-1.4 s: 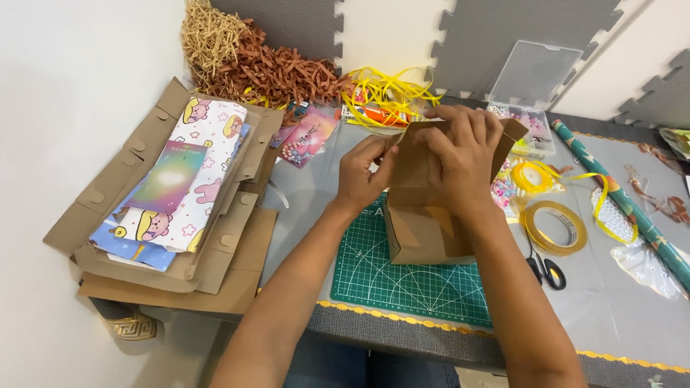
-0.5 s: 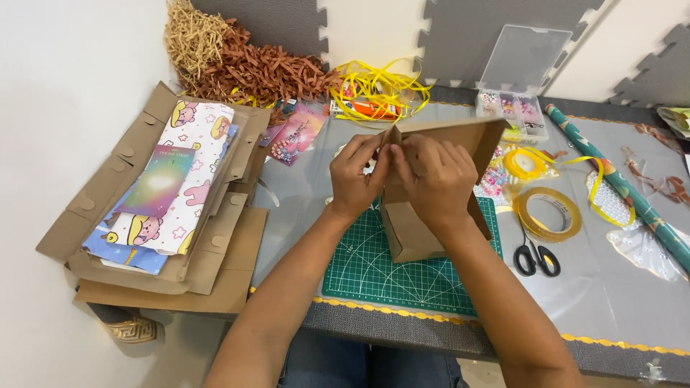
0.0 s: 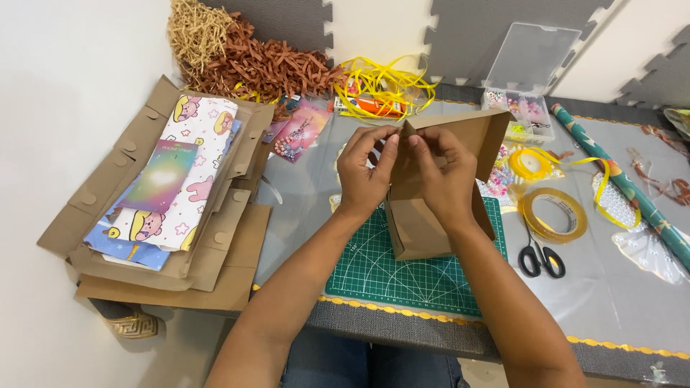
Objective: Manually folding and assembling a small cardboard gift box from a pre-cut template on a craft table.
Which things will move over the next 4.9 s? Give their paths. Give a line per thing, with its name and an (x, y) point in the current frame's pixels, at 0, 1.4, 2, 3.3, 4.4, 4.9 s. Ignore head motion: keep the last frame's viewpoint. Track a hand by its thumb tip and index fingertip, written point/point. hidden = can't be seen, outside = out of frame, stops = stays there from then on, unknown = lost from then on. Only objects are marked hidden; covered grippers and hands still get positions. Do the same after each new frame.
left hand: (395, 135)/(398, 127) (392, 133)/(402, 130) (398, 136)/(398, 131) (411, 151)/(399, 107) (405, 135)/(415, 124) (417, 163)/(414, 118)
right hand: (415, 137)/(414, 134) (406, 147)/(407, 142) (411, 141)/(408, 137) (394, 156)/(414, 135) (402, 145)/(402, 149) (411, 147)/(408, 154)

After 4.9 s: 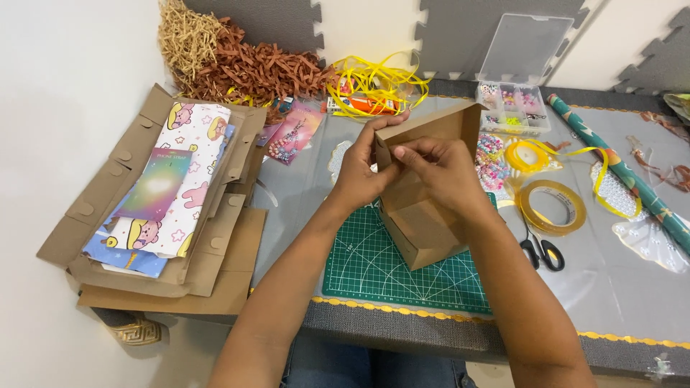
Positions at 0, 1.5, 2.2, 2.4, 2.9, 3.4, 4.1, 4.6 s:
brown cardboard gift box: (429, 189) (387, 198) (386, 196) (387, 196) (386, 197) (386, 200) (387, 200) (381, 202)
left hand: (406, 161)/(401, 115) (412, 150)/(407, 139) (413, 142)/(409, 136) (413, 140)/(411, 137) (410, 141)/(411, 138) (407, 146)/(407, 147) (412, 154)/(419, 143) (394, 132)/(415, 117)
right hand: (400, 144)/(398, 152) (439, 121)/(433, 118) (424, 136)/(422, 131) (428, 137)/(424, 132) (428, 138)/(426, 133) (420, 146)/(421, 146) (427, 136)/(427, 138) (418, 140)/(418, 134)

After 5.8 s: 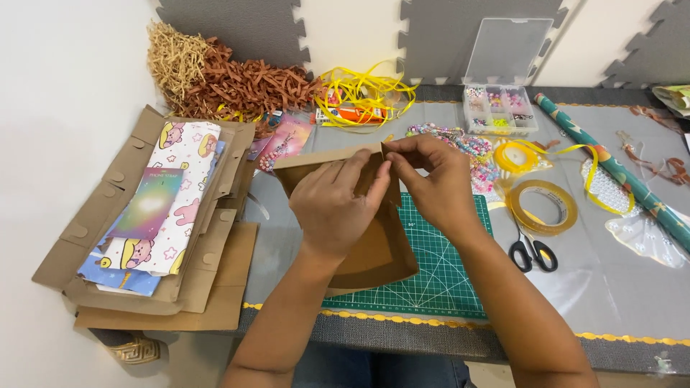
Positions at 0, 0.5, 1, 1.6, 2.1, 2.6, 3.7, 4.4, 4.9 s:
left hand: (386, 163)/(369, 157) (374, 162)/(373, 133) (378, 160)/(368, 134) (379, 154)/(362, 129) (384, 157)/(352, 124) (381, 157)/(352, 132) (382, 157)/(346, 135) (383, 161)/(348, 129) (378, 160)/(344, 127)
right hand: (391, 158)/(386, 146) (400, 150)/(409, 131) (399, 148)/(410, 131) (393, 155)/(417, 132) (393, 157)/(420, 132) stops

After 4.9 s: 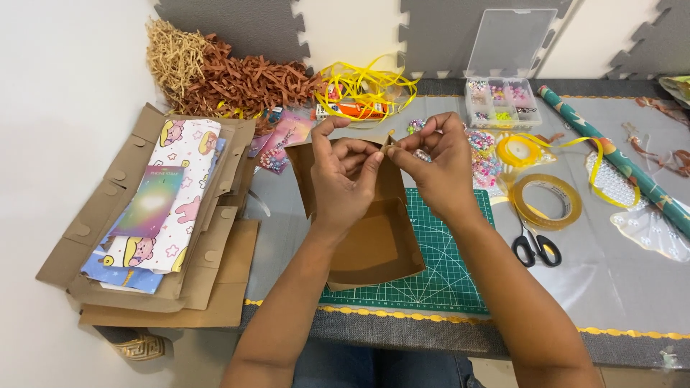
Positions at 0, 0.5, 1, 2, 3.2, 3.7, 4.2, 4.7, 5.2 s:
brown cardboard gift box: (359, 212) (358, 212) (353, 210) (351, 208) (352, 205) (352, 206) (361, 195) (371, 195) (380, 189)
left hand: (378, 154)/(343, 121) (376, 151)/(336, 120) (381, 152)/(334, 120) (372, 141)/(378, 137) (381, 146)/(382, 143) (387, 147)/(384, 145) (352, 144)/(331, 127) (333, 131)/(347, 112) (345, 135)/(337, 103)
right hand: (388, 153)/(421, 131) (389, 151)/(421, 130) (394, 143)/(418, 125) (397, 140)/(408, 136) (397, 137)/(398, 140) (386, 145)/(391, 139) (411, 141)/(415, 131) (429, 134)/(434, 109) (429, 139)/(435, 125)

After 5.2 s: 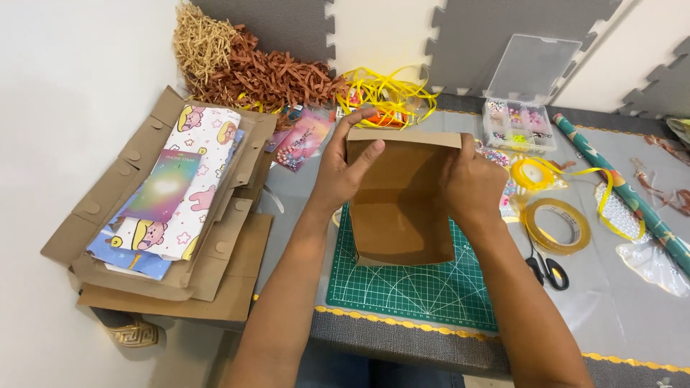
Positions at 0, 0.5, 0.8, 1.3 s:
brown cardboard gift box: (403, 198) (399, 191) (400, 196) (403, 221)
left hand: (380, 142)/(374, 109) (353, 132)/(368, 117) (365, 147)/(360, 101) (362, 167)/(359, 162)
right hand: (455, 154)/(462, 141) (450, 146)/(453, 138) (464, 145)/(466, 144) (444, 180)/(449, 172)

